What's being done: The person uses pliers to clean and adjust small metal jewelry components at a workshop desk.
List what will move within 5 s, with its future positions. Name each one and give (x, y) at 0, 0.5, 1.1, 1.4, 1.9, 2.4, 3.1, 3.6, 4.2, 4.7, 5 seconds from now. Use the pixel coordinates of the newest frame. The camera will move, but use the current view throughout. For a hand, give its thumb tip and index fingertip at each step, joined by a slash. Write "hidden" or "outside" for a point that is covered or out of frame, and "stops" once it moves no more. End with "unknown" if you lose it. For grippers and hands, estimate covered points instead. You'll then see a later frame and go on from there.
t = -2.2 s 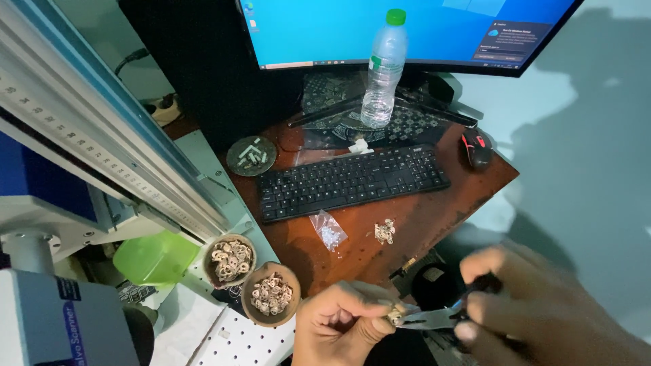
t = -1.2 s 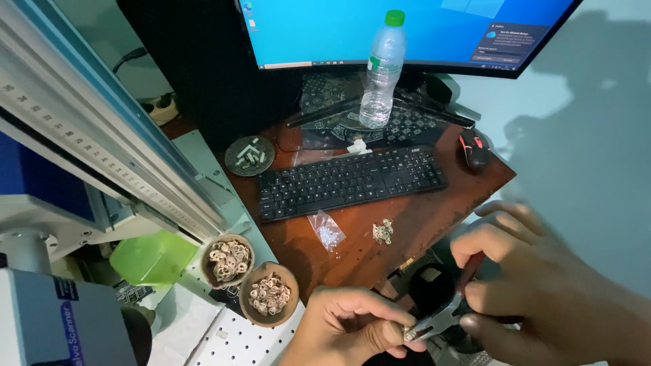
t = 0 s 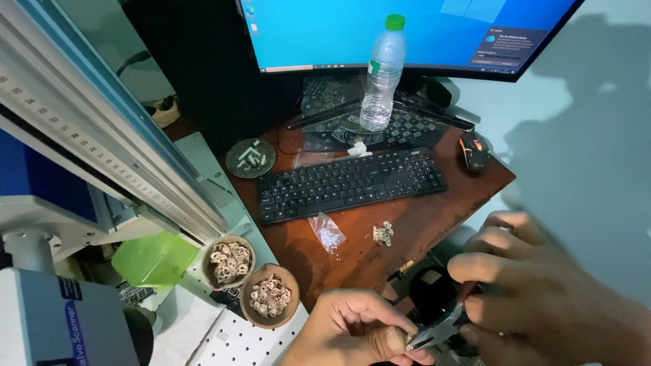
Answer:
red-handled needle-nose pliers: (449, 324) (449, 327) (449, 327) (447, 324) (449, 272) (440, 262) (425, 250) (416, 278) (402, 277) (413, 277) (400, 277)
small gold pendant: (409, 342) (409, 344) (408, 345) (407, 342) (397, 287) (401, 286) (391, 275) (372, 255) (370, 265) (369, 256) (368, 263)
left hand: (404, 339)/(418, 326) (402, 339)/(415, 325) (407, 343)/(419, 328) (406, 339)/(414, 327) (393, 289)/(394, 281) (395, 288)/(402, 284) (388, 278)/(397, 287) (364, 258)/(374, 263) (362, 263)/(373, 275) stops
right hand: (460, 322)/(482, 317) (463, 320)/(489, 321) (457, 328)/(489, 321) (460, 323)/(487, 316) (407, 291)/(409, 286) (403, 280)/(411, 289) (399, 271)/(401, 270) (429, 279)/(425, 306) (406, 294)/(410, 294) (406, 294)/(406, 292) (408, 294)/(402, 295)

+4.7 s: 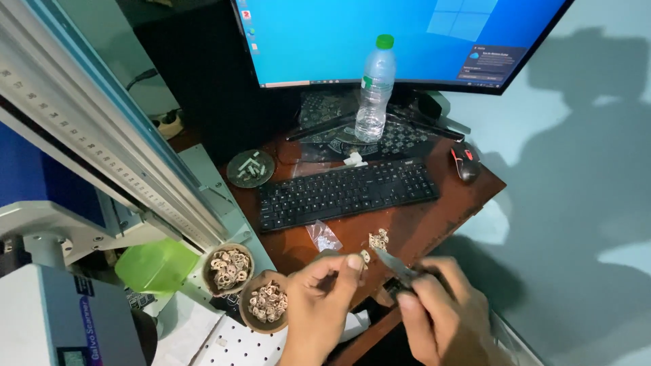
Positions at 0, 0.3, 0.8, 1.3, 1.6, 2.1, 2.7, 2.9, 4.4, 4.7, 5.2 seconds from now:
red-handled needle-nose pliers: (406, 277) (394, 276) (401, 277) (408, 280) (390, 277) (434, 287) (448, 329) (447, 330) (446, 331) (439, 311) (416, 295)
small gold pendant: (364, 257) (363, 263) (360, 258) (362, 261) (359, 264) (381, 284) (395, 335) (394, 338) (397, 336) (390, 308) (384, 293)
left hand: (356, 260)/(365, 276) (356, 261)/(365, 272) (352, 260)/(360, 275) (350, 257)/(355, 280) (350, 259)/(354, 285) (373, 282)/(381, 288) (387, 323)/(383, 340) (387, 325)/(383, 340) (389, 326)/(394, 336) (387, 306)/(389, 316) (376, 288)/(377, 297)
right hand: (399, 292)/(400, 292) (400, 291)/(396, 294) (404, 292)/(409, 298) (406, 290)/(406, 296) (400, 292)/(403, 297) (398, 302)/(393, 281) (400, 325)/(396, 326) (393, 323)/(397, 328) (421, 321)/(402, 321) (393, 308)/(396, 302) (387, 297)/(399, 306)

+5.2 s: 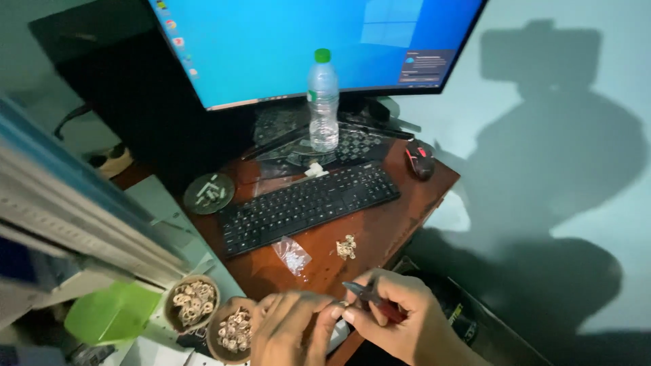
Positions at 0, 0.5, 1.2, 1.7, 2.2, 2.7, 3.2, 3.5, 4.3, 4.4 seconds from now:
red-handled needle-nose pliers: (375, 300) (375, 239) (358, 233) (366, 234) (360, 237) (359, 240) (359, 240) (359, 240) (429, 111) (412, 121)
left hand: (334, 301)/(339, 309) (308, 293)/(312, 291) (266, 296)/(272, 294) (224, 307)/(234, 299) (223, 300)/(233, 294) (221, 298)/(232, 293) (218, 300)/(226, 293) (217, 300)/(226, 293) (213, 303)/(222, 295) (207, 304)/(217, 295)
right hand: (348, 307)/(360, 315) (362, 256)/(378, 263) (360, 244)/(362, 246) (358, 242)/(362, 246) (355, 240)/(367, 255) (355, 241)/(366, 253) (355, 240)/(365, 254) (356, 240)/(365, 252) (429, 116)/(426, 119) (411, 128)/(405, 134)

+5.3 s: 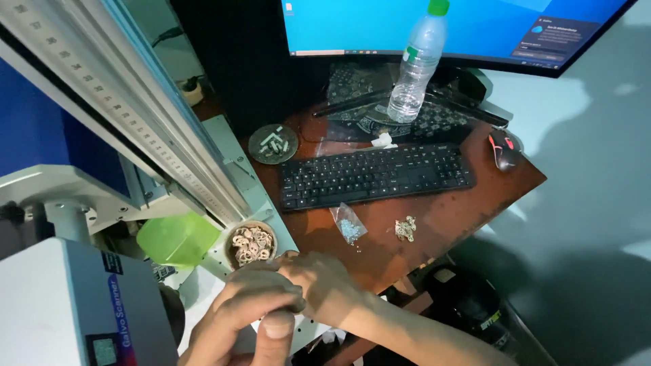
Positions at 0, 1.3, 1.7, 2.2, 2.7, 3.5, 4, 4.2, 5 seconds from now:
red-handled needle-nose pliers: hidden (372, 230) (393, 243) (340, 267) (389, 241) (361, 249) (388, 227) (406, 227) (389, 254)
small gold pendant: hidden (340, 250) (353, 264) (290, 250) (308, 262) (299, 259) (297, 252) (293, 253) (283, 250)
left hand: (275, 306)/(298, 290) (343, 292)/(334, 251) (348, 285)/(346, 269) (288, 263)/(290, 255) (298, 274)/(302, 265) (295, 270)/(291, 253) (289, 261)/(286, 247) (285, 263)/(284, 243) (276, 260)/(273, 245)
right hand: (284, 288)/(289, 285) (346, 252)/(355, 241) (362, 263)/(371, 251) (342, 267)/(339, 273) (376, 250)/(384, 254) (362, 257)/(365, 246) (379, 239)/(377, 237) (392, 236)/(385, 235) (377, 257)/(387, 260)

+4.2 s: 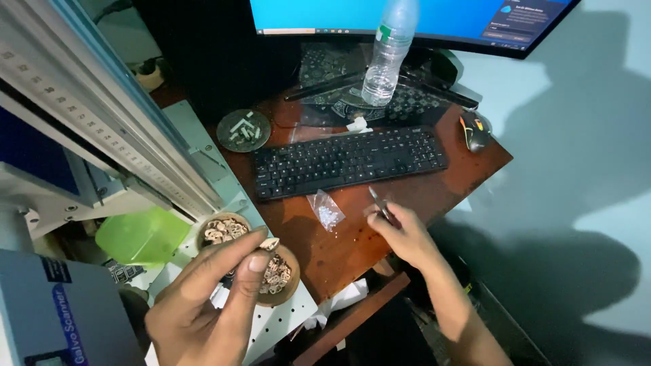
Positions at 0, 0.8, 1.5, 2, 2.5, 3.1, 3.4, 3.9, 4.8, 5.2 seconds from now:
red-handled needle-nose pliers: (384, 210) (368, 237) (455, 309) (470, 314) (470, 313) (466, 297) (429, 271) (435, 261) (365, 291) (426, 311)
small gold pendant: (270, 244) (259, 242) (382, 260) (407, 271) (412, 276) (398, 264) (386, 259) (390, 288) (371, 262) (377, 272)
left hand: (261, 256)/(259, 234) (251, 253)/(247, 236) (372, 263)/(382, 254) (400, 279)/(402, 264) (409, 287)/(411, 274) (394, 270)/(396, 264) (385, 270)/(387, 255) (393, 291)/(400, 275) (370, 265)/(367, 254) (376, 276)/(370, 260)
right hand: (371, 220)/(364, 219) (357, 241)/(367, 244) (408, 274)/(404, 278) (423, 274)/(417, 279) (427, 273)/(423, 280) (398, 260)/(412, 258) (391, 256)/(392, 268) (396, 270)/(390, 293) (364, 281)/(353, 298) (416, 327)/(423, 327)

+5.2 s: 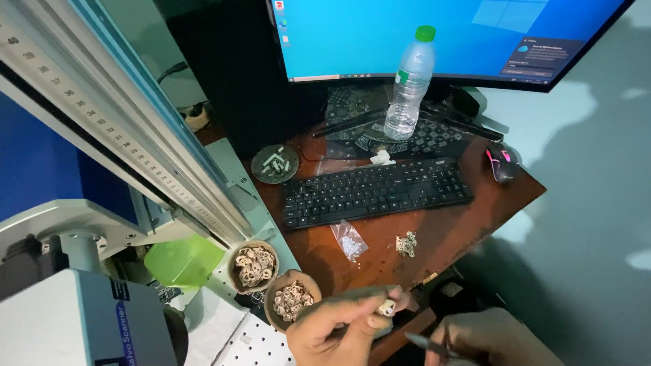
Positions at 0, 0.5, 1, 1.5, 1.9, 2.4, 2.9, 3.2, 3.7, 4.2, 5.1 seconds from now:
red-handled needle-nose pliers: (446, 352) (456, 316) (454, 319) (456, 327) (454, 333) (450, 334) (452, 337) (451, 340) (458, 330) (457, 337) (456, 346)
small gold pendant: (387, 308) (399, 315) (404, 316) (404, 324) (401, 331) (398, 328) (398, 335) (398, 336) (400, 329) (406, 344) (406, 352)
left hand: (386, 312)/(380, 296) (398, 313)/(392, 299) (404, 307)/(402, 303) (400, 319)/(403, 308) (405, 339)/(401, 316) (400, 323)/(397, 315) (395, 347)/(396, 326) (383, 340)/(396, 322) (397, 328)/(397, 312) (405, 339)/(407, 321) (405, 348)/(410, 327)
right hand: outside (463, 323)/(479, 337) (453, 328)/(485, 342) (459, 327)/(492, 347) (452, 333)/(498, 351) (450, 336)/(493, 356) (450, 336)/(492, 358) (454, 337)/(492, 359) (470, 330)/(501, 348) (466, 336)/(502, 349) (460, 346)/(498, 349)

